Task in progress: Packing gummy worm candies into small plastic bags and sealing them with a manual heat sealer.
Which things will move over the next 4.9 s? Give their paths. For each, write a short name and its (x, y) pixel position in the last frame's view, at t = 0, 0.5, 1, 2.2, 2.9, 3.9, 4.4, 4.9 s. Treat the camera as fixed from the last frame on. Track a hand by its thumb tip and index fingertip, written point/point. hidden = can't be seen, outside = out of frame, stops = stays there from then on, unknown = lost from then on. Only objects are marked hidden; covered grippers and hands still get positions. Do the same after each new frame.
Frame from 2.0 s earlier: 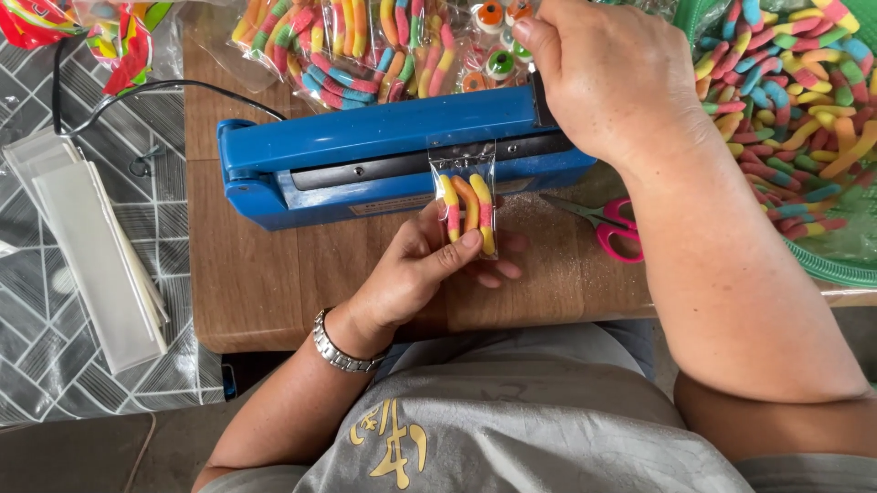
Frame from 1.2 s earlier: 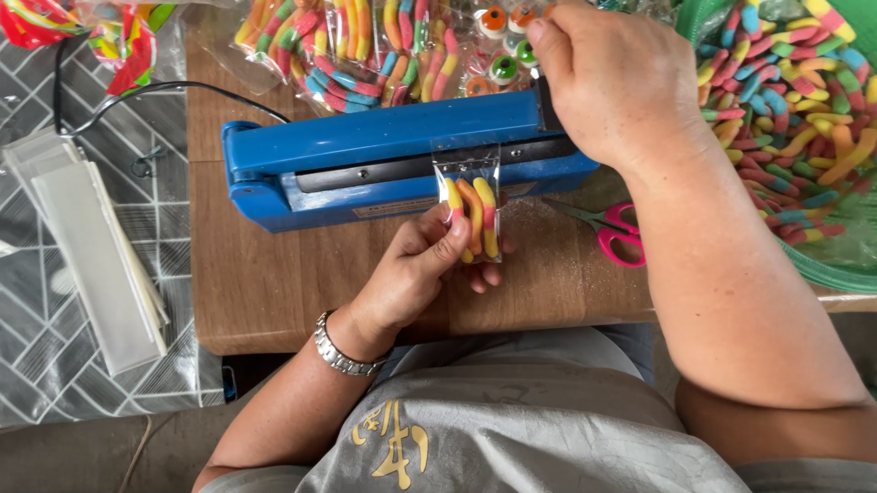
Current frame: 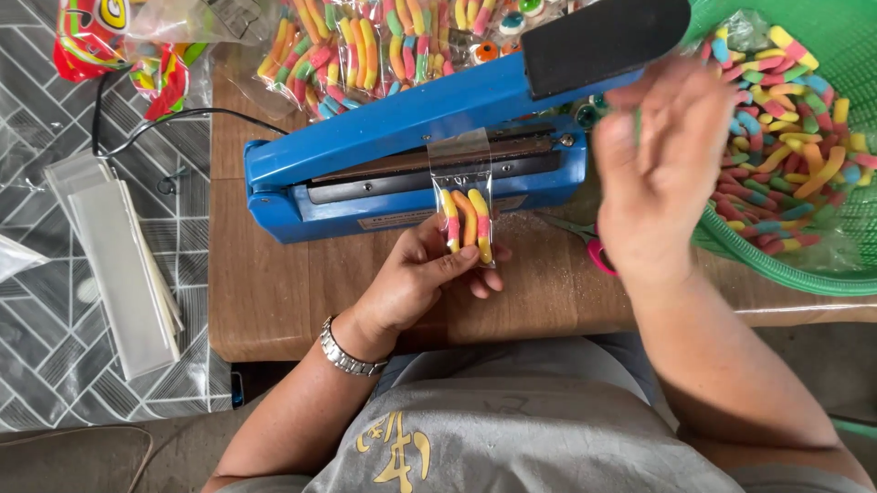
clear plastic bag with gummy worms: (463, 201) (460, 202) hidden (462, 205) (463, 207) (462, 206) (470, 212) (502, 215)
left hand: (476, 250)/(485, 235) (476, 251)/(486, 238) (467, 247)/(470, 248) (477, 260)/(490, 238) (478, 259)/(488, 232) (477, 254)/(487, 225) (490, 279)/(485, 270) (498, 252)/(494, 255)
right hand: (620, 117)/(649, 116) (476, 240)/(491, 139) (403, 252)/(403, 157) (446, 235)/(459, 143) (500, 137)/(500, 157) (486, 150)/(491, 153) (483, 255)/(491, 204) (521, 247)/(533, 214)

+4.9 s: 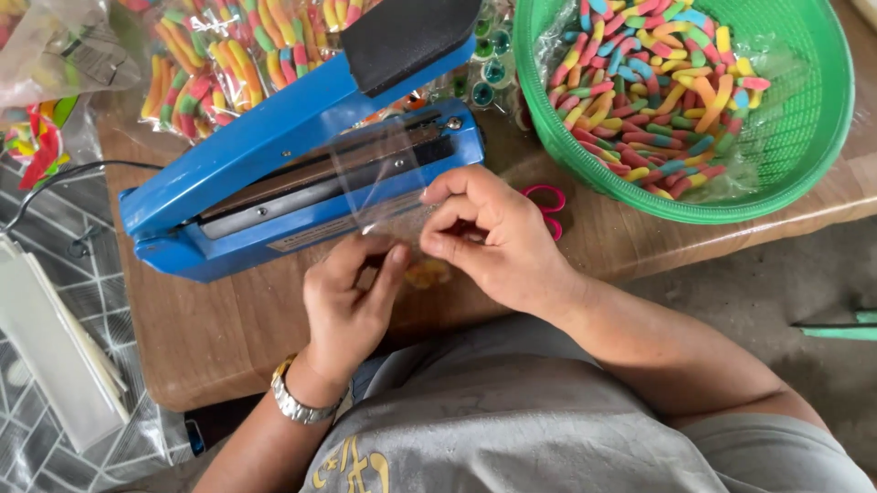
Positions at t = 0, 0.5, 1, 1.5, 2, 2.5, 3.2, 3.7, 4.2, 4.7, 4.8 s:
clear plastic bag with gummy worms: (396, 212) (429, 237) (429, 237) (430, 235) (430, 239) (430, 236) (416, 245) (413, 254) (415, 249) stops
bunch of yellow, orange and pink gummy worms: hidden hidden hidden hidden hidden (684, 92) (699, 70) (482, 154) (497, 126) (470, 178) (461, 189)
left hand: (401, 250)/(400, 253) (416, 176)/(426, 179) (427, 210)/(433, 202) (425, 210)/(430, 200) (420, 200)/(421, 193) (422, 203)/(426, 195) (425, 208)/(419, 199) (431, 214)/(424, 186) (434, 208)/(419, 183) (433, 202)/(411, 158) (430, 198)/(410, 156)
right hand: (422, 241)/(426, 205) (422, 203)/(445, 123) (429, 178)/(474, 206) (487, 147)/(519, 110) (691, 111)/(711, 82) (683, 102)/(670, 76) (726, 43)/(731, 4) (496, 125)/(497, 71) (512, 139)/(543, 112) (488, 199)/(501, 193) (475, 210)/(492, 205)

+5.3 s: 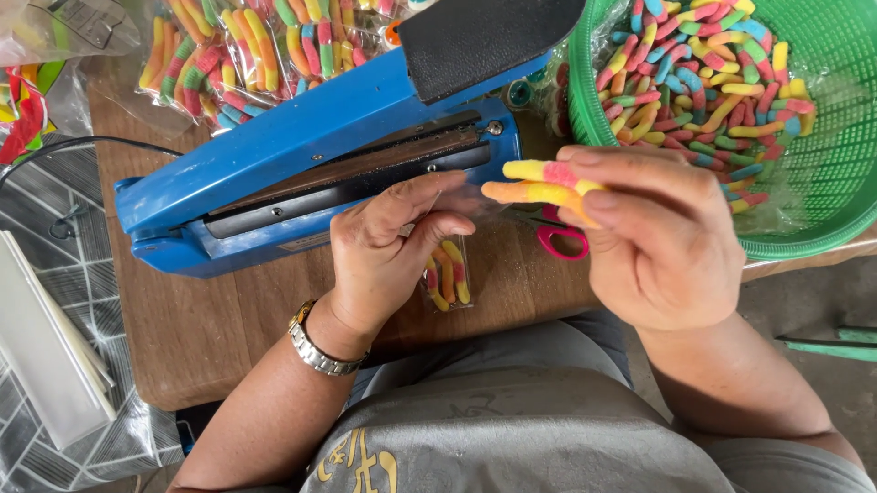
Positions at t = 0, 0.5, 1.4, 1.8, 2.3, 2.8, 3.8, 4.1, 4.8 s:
bunch of yellow, orange and pink gummy worms: (547, 186) (556, 178) (534, 203) (507, 223) (508, 223) (501, 211) (508, 203) (483, 196) (460, 201)
left hand: (472, 223)/(460, 179) (467, 213)/(463, 199) (472, 218)/(412, 145) (458, 218)/(412, 143) (460, 225)/(414, 136) (447, 218)/(430, 156) (473, 222)/(458, 201) (476, 226)/(457, 210) (461, 220)/(421, 170)
right hand: (568, 204)/(583, 205) (584, 190)/(621, 197) (568, 228)/(578, 233) (525, 239)/(538, 245) (555, 271)/(548, 262) (539, 224)/(534, 224) (525, 212)/(489, 199) (499, 192)/(496, 168) (470, 198)/(472, 179)

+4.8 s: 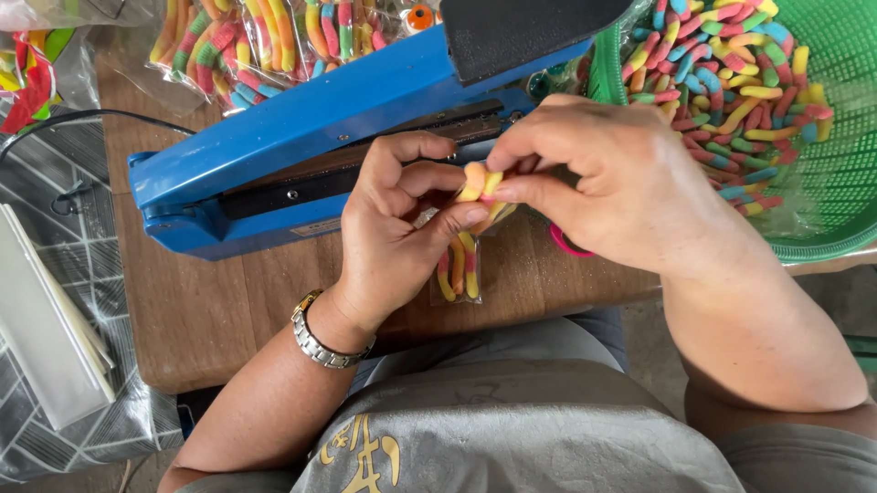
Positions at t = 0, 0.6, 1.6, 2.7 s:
clear plastic bag with gummy worms: (459, 252) (466, 254) (476, 265) (480, 253)
bunch of yellow, orange and pink gummy worms: (482, 190) (499, 199) (500, 207) (488, 214)
left hand: (480, 210)/(442, 157) (504, 257)/(461, 150) (509, 237)/(474, 143) (503, 231)/(490, 191)
right hand: (492, 187)/(496, 168) (500, 186)/(488, 163) (490, 164)/(504, 186) (502, 181)/(507, 178)

